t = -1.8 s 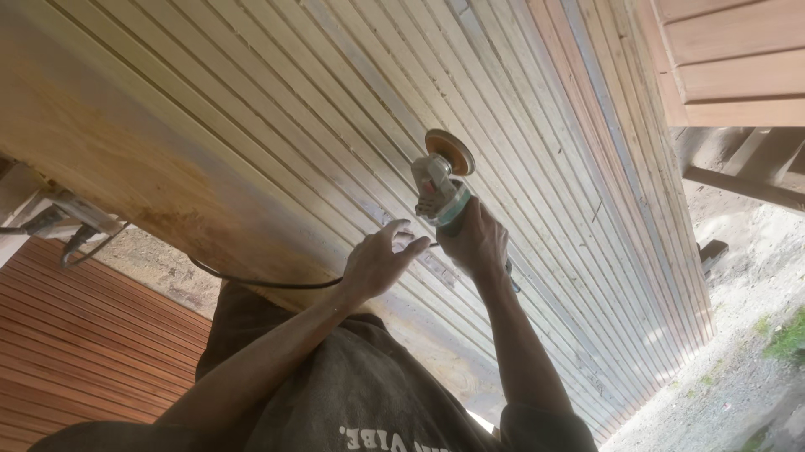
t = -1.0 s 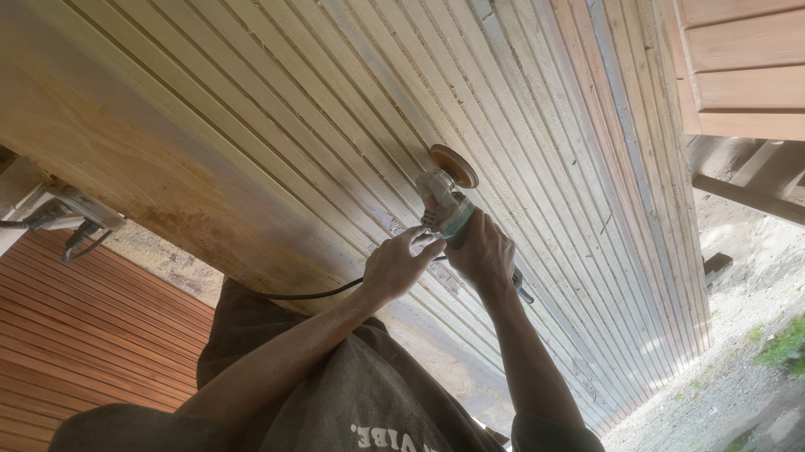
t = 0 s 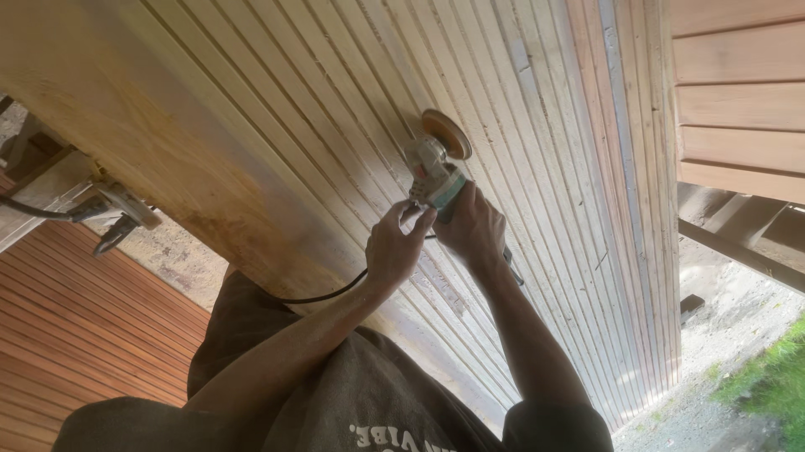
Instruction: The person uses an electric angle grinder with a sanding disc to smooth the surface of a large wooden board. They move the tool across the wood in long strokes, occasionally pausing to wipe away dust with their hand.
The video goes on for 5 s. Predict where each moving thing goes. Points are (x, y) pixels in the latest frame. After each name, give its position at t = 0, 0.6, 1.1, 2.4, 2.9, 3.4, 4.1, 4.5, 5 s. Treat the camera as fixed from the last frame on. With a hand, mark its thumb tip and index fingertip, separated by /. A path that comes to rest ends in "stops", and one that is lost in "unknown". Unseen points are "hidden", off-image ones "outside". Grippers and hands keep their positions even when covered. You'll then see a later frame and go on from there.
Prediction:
green angle grinder with sanding disc: (450, 191) (409, 134) (375, 71) (460, 86) (472, 112) (447, 91) (493, 123) (452, 152) (411, 109)
black power cord: (337, 293) (395, 188) (368, 138) (391, 146) (300, 120) (300, 120) (303, 188) (312, 190) (301, 173)
left hand: (432, 211)/(414, 203) (390, 152)/(376, 152) (353, 88)/(345, 98) (330, 105)/(325, 86) (423, 184)/(429, 160) (422, 205)/(416, 170) (221, 143)/(220, 104) (264, 136)/(236, 87) (262, 130)/(236, 79)
right hand: (434, 206)/(460, 186) (388, 151)/(423, 144) (350, 94)/(388, 86) (420, 105)/(442, 72) (455, 111)/(464, 76) (442, 50)/(459, 24) (469, 128)/(538, 96) (426, 169)/(489, 150) (381, 136)/(446, 105)

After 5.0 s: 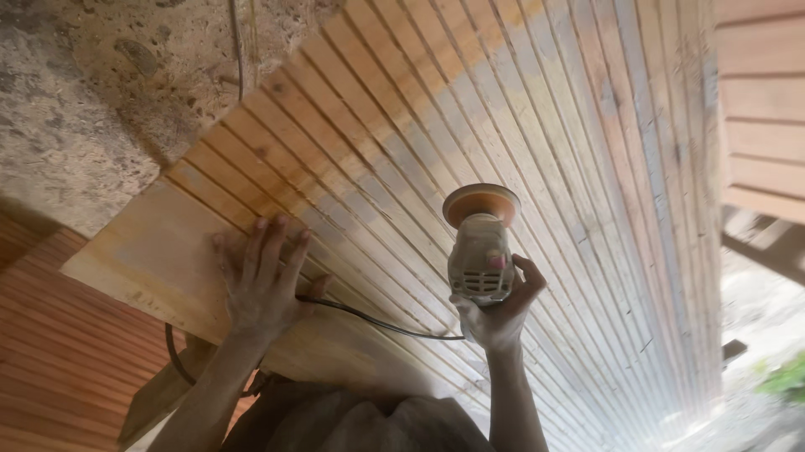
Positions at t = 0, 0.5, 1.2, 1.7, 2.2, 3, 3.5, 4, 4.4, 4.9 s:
green angle grinder with sanding disc: (482, 266) (448, 228) (490, 350) (527, 393) (508, 387) (522, 431) (474, 441) (492, 413) (500, 359) (475, 330)
black power cord: (367, 319) (353, 325) (319, 341) outside (417, 414) (343, 407) (325, 404) (427, 369) (474, 334) (482, 339)
left hand: (328, 273)/(306, 230) (309, 280)/(314, 266) (323, 269)/(321, 267) outside (407, 353)/(404, 349) (402, 339)/(389, 340) (359, 343)/(353, 340) (444, 339)/(438, 335) (484, 327)/(475, 323) (490, 331)/(478, 325)
right hand: (452, 300)/(517, 260) (410, 254)/(488, 227) (542, 377)/(509, 297) (563, 408)/(536, 348) (528, 383)/(513, 357) (538, 450)/(529, 414) outside/(490, 420) (509, 423)/(499, 393) (512, 363)/(502, 364) (490, 324)/(475, 334)

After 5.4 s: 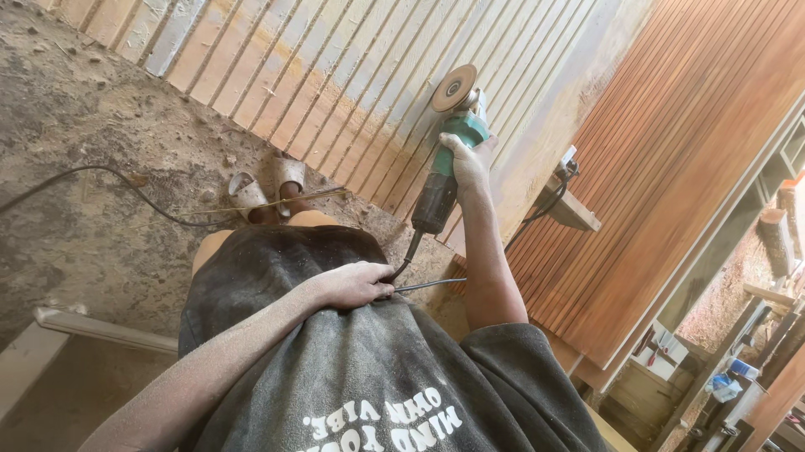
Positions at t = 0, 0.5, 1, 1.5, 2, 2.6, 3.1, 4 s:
green angle grinder with sanding disc: (450, 156) (441, 169) (435, 163) (432, 175) (432, 179) (433, 197) (464, 142) (459, 135)
black power cord: (405, 286) (408, 281) (409, 272) (401, 275) (403, 284) (398, 304) (409, 270) (404, 260)
left hand: (392, 290)/(389, 289) (390, 295)/(391, 289) (389, 294)/(392, 286) (382, 298)/(385, 291) (388, 291)/(385, 290) (382, 310)/(384, 306) (401, 268)/(405, 263) (405, 267)/(408, 253)
right hand: (443, 136)/(481, 128) (433, 152)/(462, 144) (426, 148)/(468, 138) (425, 160)/(461, 151) (423, 164)/(457, 152) (420, 181)/(445, 161) (459, 122)/(484, 119) (452, 117)/(481, 113)

